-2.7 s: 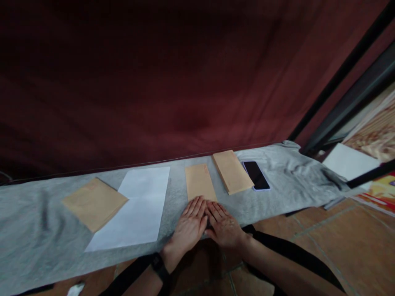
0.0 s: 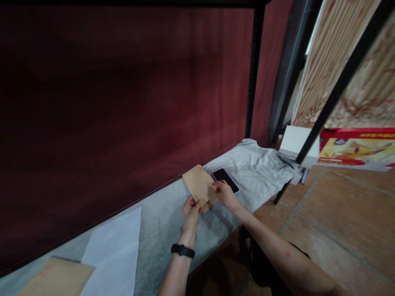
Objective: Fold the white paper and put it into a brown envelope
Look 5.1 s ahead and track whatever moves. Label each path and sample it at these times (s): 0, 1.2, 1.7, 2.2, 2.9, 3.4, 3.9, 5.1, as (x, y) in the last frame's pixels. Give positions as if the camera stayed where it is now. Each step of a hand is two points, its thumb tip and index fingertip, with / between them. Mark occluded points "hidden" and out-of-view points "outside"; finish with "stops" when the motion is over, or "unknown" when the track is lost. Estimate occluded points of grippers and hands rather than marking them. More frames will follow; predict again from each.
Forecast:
white sheet of paper: (112, 259) (103, 274) (134, 260) (167, 235) (167, 236) stops
right hand: (218, 191)/(210, 186) (196, 223)/(188, 223) (188, 227)/(182, 227) (190, 225)/(183, 223) (180, 247)/(176, 229) (181, 246)/(178, 226) (180, 245)/(177, 228) (160, 222)/(161, 213)

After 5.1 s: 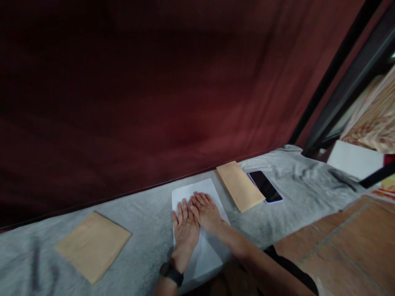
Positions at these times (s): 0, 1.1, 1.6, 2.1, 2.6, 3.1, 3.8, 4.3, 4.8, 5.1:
white sheet of paper: (199, 226) (199, 226) (199, 226) (199, 226) (204, 224) (198, 210) stops
left hand: (190, 219)/(191, 205) (202, 238)/(197, 218) (184, 240)/(177, 222) (210, 274)/(215, 244) (196, 268)/(203, 254) (182, 233)/(184, 227) (180, 222)/(177, 211) (181, 222)/(178, 210) (203, 218)/(201, 203) (196, 215)/(191, 202)
right hand: (192, 207)/(191, 199) (209, 241)/(205, 221) (225, 238)/(220, 218) (228, 237)/(222, 218) (236, 234)/(222, 231) (224, 211)/(223, 214) (223, 214)/(219, 198) (208, 222)/(202, 209) (207, 222)/(203, 209) (209, 222)/(208, 205)

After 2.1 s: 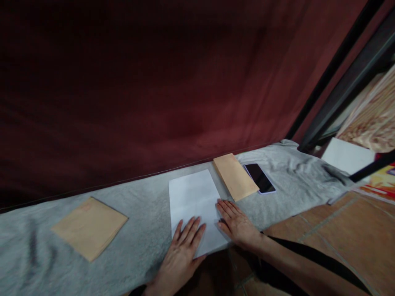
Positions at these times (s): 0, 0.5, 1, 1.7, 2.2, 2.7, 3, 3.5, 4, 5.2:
white sheet of paper: (197, 210) (198, 210) (194, 198) (195, 197) (195, 198) (195, 198) (195, 197) (196, 198) (195, 198) (192, 193)
left hand: (202, 255)/(208, 228) (189, 248)/(196, 237) (176, 218)/(179, 213) (175, 209)/(172, 199) (176, 209)/(174, 199) (197, 205)/(196, 192) (191, 203)/(186, 191) (176, 204)/(170, 193) (193, 205)/(195, 192) (176, 196)/(173, 192)
right hand: (221, 223)/(216, 206) (229, 220)/(216, 218) (218, 199)/(217, 202) (218, 203)/(214, 188) (202, 209)/(198, 197) (202, 209)/(198, 197) (203, 209)/(203, 194) (205, 209)/(210, 192) (199, 199)/(197, 188) (193, 202)/(193, 185)

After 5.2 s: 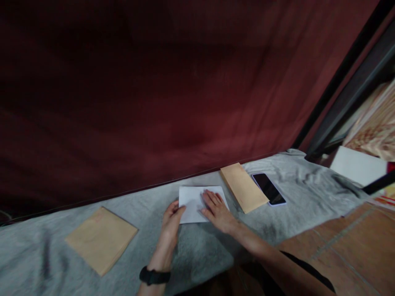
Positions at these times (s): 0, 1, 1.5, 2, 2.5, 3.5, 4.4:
white sheet of paper: (202, 204) (205, 209) (206, 210) (204, 221) (205, 223) (205, 222) (203, 213)
left hand: (187, 207)/(184, 202) (195, 216)/(192, 213) (184, 207)/(186, 204) (182, 230)/(196, 216) (217, 220)/(221, 207) (215, 262)/(213, 231) (190, 228)/(192, 227)
right hand: (203, 213)/(203, 195) (214, 205)/(211, 197) (213, 202)/(212, 199) (222, 231)/(208, 217) (229, 244)/(209, 233) (228, 248)/(212, 231) (221, 221)/(220, 225)

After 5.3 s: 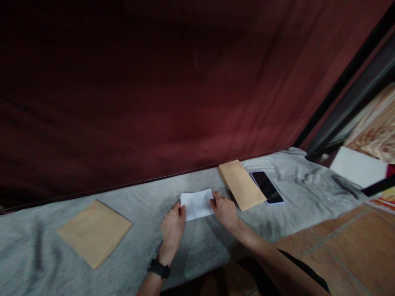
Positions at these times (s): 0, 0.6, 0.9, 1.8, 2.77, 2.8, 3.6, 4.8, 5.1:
left hand: (182, 208)/(181, 210) (183, 208)/(180, 208) (193, 206)/(190, 197) (189, 211)/(183, 199) (190, 211)/(185, 198) (191, 212)/(187, 198) (203, 220)/(197, 203) (182, 201)/(180, 192) (189, 205)/(187, 208)
right hand: (213, 201)/(214, 197) (201, 213)/(199, 200) (202, 213)/(199, 199) (211, 207)/(211, 193) (205, 209)/(203, 196) (206, 209)/(203, 196) (209, 207)/(210, 194) (210, 202)/(207, 205) (212, 197)/(210, 194)

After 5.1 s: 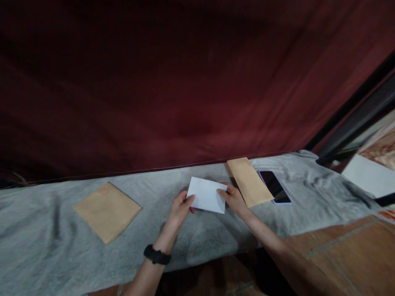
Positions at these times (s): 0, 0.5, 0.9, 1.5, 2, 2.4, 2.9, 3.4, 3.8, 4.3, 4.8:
left hand: (196, 195)/(194, 198) (195, 203)/(196, 202) (213, 205)/(209, 191) (204, 202)/(198, 189) (196, 203)/(191, 190) (196, 203)/(191, 190) (214, 212)/(213, 196) (218, 219)/(211, 199) (214, 220)/(209, 200) stops
right hand: (220, 190)/(217, 187) (208, 208)/(206, 194) (211, 208)/(209, 193) (216, 204)/(217, 191) (225, 204)/(223, 190) (213, 212)/(210, 196) (217, 212)/(216, 197) (218, 212)/(218, 195) (223, 216)/(223, 197) (218, 209)/(215, 194) (207, 202)/(207, 189)

